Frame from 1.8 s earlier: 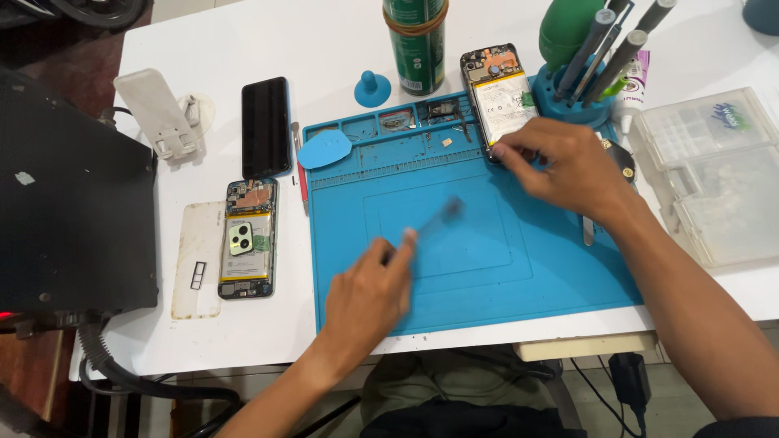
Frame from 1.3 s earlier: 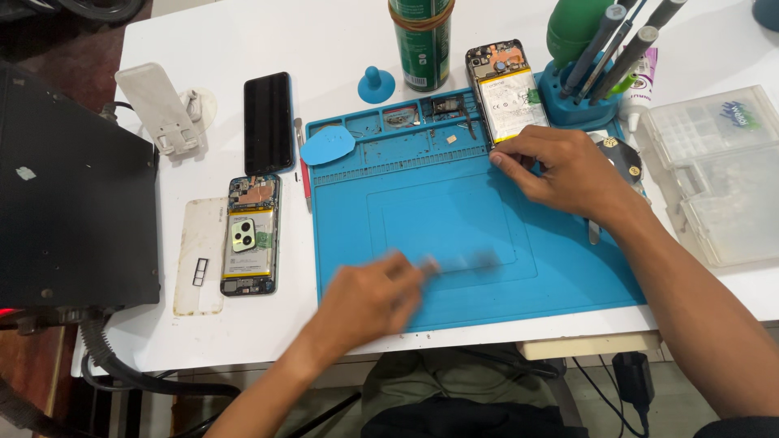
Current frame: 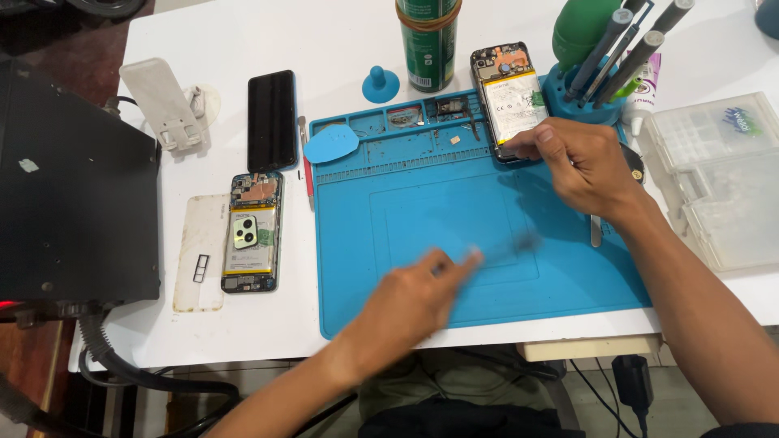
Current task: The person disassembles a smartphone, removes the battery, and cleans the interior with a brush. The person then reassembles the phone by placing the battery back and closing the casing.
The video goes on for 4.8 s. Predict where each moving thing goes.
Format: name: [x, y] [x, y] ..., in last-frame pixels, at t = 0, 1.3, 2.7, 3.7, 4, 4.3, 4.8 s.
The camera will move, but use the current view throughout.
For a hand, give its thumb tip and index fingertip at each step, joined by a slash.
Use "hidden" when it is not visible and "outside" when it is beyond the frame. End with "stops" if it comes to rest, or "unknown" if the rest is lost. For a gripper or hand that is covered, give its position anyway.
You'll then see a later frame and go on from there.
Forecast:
black toothbrush: [478, 259] [402, 247] [337, 209] [335, 241] [317, 266] [280, 233] [287, 250]
left hand: [445, 279]/[470, 242] [374, 255]/[394, 229] [326, 256]/[324, 207] [317, 261]/[332, 240] [289, 280]/[303, 267] [260, 254]/[271, 231] [259, 280]/[268, 257]
right hand: [540, 127]/[513, 143] [524, 136]/[504, 151] [503, 153]/[492, 162] [487, 171]/[484, 178] [455, 224]/[438, 204] [434, 236]/[421, 217] [410, 235]/[399, 221]

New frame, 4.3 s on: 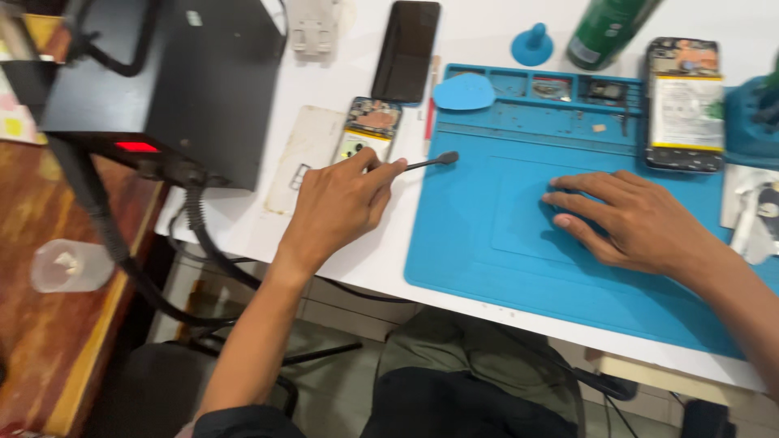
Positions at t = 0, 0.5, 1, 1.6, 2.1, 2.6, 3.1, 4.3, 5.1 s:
black toothbrush: [398, 169] [399, 188] [426, 230] [412, 175] [426, 172] [449, 190] stops
opened phone body with yellow-edged battery: [364, 147] [364, 147] [364, 147] [364, 147] [364, 147] [364, 147] [360, 165] [557, 197] [559, 185]
pale green camera lens cover: [355, 151] [355, 151] [355, 151] [355, 151] [355, 151] [355, 151] [356, 162] [546, 189] [557, 179]
dark phone midframe with metal plate: [364, 150] [364, 150] [364, 150] [364, 150] [364, 150] [364, 150] [359, 168] [557, 199] [562, 186]
left hand: [387, 182]/[404, 163] [378, 207]/[393, 188] [406, 235]/[425, 226] [394, 190]/[419, 164] [417, 205]/[421, 166] [399, 196]/[345, 161] [385, 211]/[310, 161] [541, 254]/[518, 173] [510, 221]/[541, 155]
right hand: [561, 225]/[549, 202] [538, 215]/[527, 197] [537, 222]/[527, 201] [540, 220]/[530, 204] [537, 218]/[530, 205] [448, 205]/[444, 193] [388, 182]/[392, 167] [582, 222]/[571, 230] [594, 230]/[606, 147]

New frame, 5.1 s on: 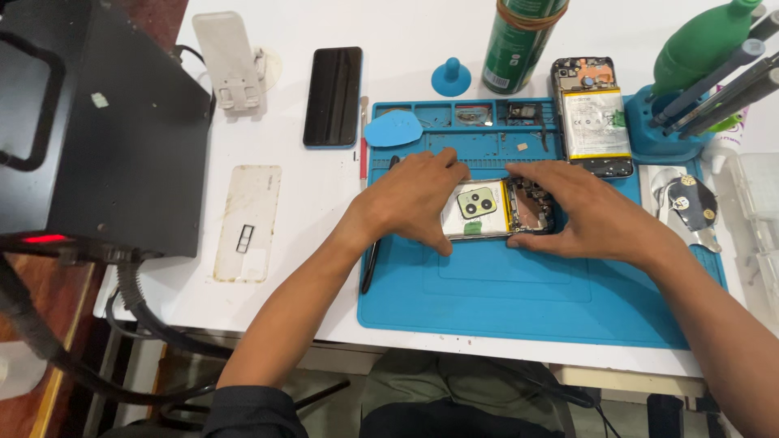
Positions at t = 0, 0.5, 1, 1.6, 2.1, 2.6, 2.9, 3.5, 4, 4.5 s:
opened phone body with yellow-edged battery: [480, 208] [483, 211] [480, 211] [488, 214] [495, 197] [491, 186] [493, 167] [511, 176] [518, 181] [522, 184]
pale green camera lens cover: [477, 202] [476, 205] [474, 206] [480, 214] [498, 196] [543, 170] [569, 198] [571, 221] [573, 240] [573, 240]
left hand: [440, 252]/[457, 183] [438, 252]/[448, 183] [438, 254]/[447, 182] [464, 261]/[464, 198] [494, 202]/[483, 188] [479, 161]/[475, 180] [478, 166]/[477, 153] [482, 159]/[491, 160] [499, 173]/[498, 168] [502, 177]/[500, 174]
right hand: [515, 248]/[511, 169] [513, 249]/[508, 175] [511, 250]/[505, 174] [516, 253]/[516, 177] [508, 219]/[512, 166] [549, 182]/[557, 158] [569, 183]/[565, 177] [537, 209]/[544, 189] [546, 194]/[538, 188] [571, 174]/[551, 172]

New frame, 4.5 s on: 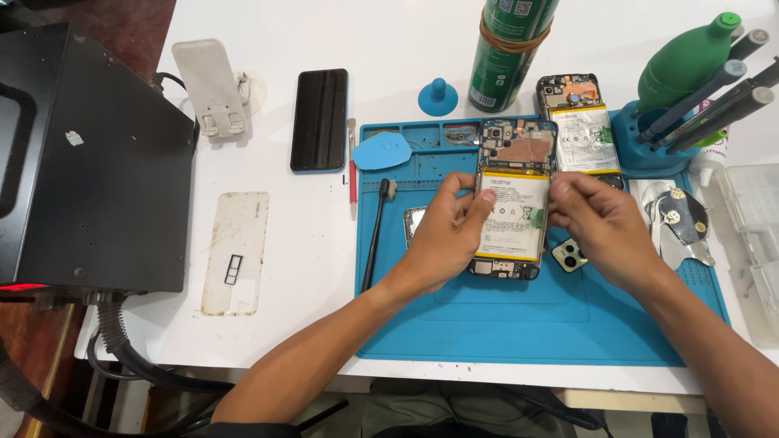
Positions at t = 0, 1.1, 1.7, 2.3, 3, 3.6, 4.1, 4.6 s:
opened phone body with yellow-edged battery: [512, 200] [508, 197] [504, 192] [504, 191] [503, 192] [502, 190] stops
left hand: [493, 195]/[490, 191] [479, 199]/[487, 185] stops
right hand: [561, 189]/[541, 186] [538, 214]/[527, 202] [530, 223]/[526, 210] [544, 211]/[528, 203] stops

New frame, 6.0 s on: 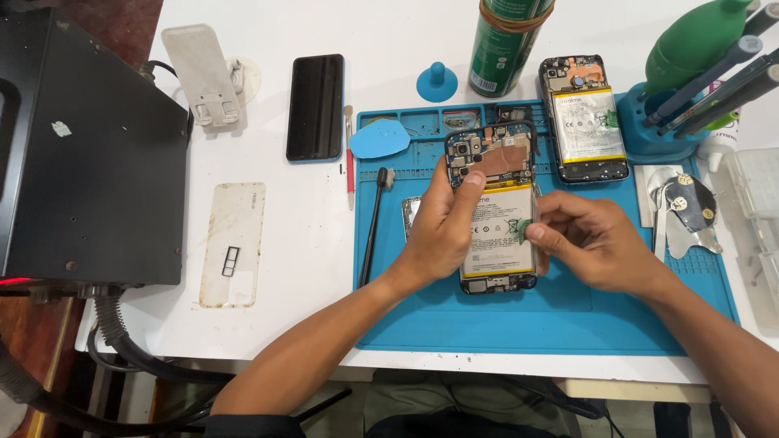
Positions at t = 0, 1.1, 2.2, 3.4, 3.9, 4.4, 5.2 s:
opened phone body with yellow-edged battery: [493, 211] [536, 203] [575, 217] [525, 233] [526, 233] [539, 191] [540, 217]
left hand: [477, 179]/[491, 159] [530, 235]/[493, 116] [523, 210]/[519, 137] [512, 198]/[507, 128] [512, 202]/[514, 134] [485, 175]/[485, 133] [526, 225]/[536, 160]
right hand: [534, 237]/[527, 231] [544, 237]/[542, 152] [641, 199]/[531, 211] [531, 269]/[532, 167] [525, 277]/[531, 170] [585, 188]/[534, 154] [553, 212]/[551, 156]

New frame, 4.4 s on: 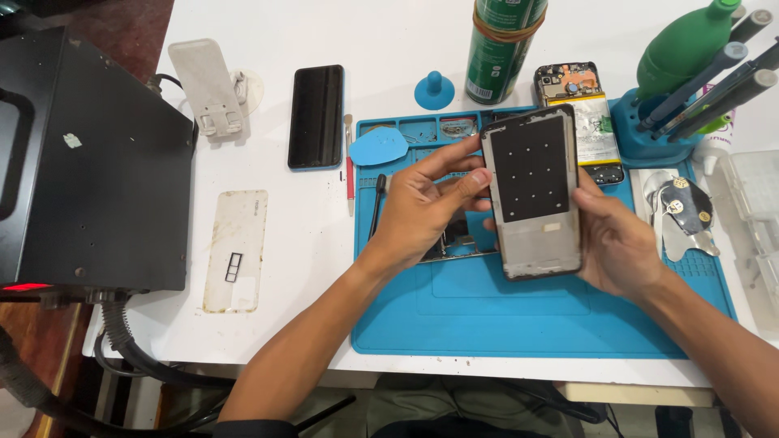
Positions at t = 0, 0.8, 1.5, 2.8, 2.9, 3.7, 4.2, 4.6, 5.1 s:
opened phone body with yellow-edged battery: [533, 193] [534, 219] [537, 228] [550, 211] [549, 210] [552, 203] [551, 202] [555, 198] [569, 186]
left hand: [479, 179]/[480, 137] [519, 228]/[528, 164] [525, 229]/[530, 167] [558, 301]/[531, 182] [558, 303]/[534, 190] [541, 287]/[547, 199] [541, 289]/[548, 200] [540, 285]/[552, 196] [543, 237]/[527, 154]
right hand: [578, 191]/[529, 157] [548, 214]/[545, 159] [540, 221]/[540, 163] [560, 216]/[566, 152] [572, 228]/[563, 155] [539, 257]/[547, 166] [539, 252]/[549, 161] [541, 250]/[554, 160] [608, 206]/[582, 156]

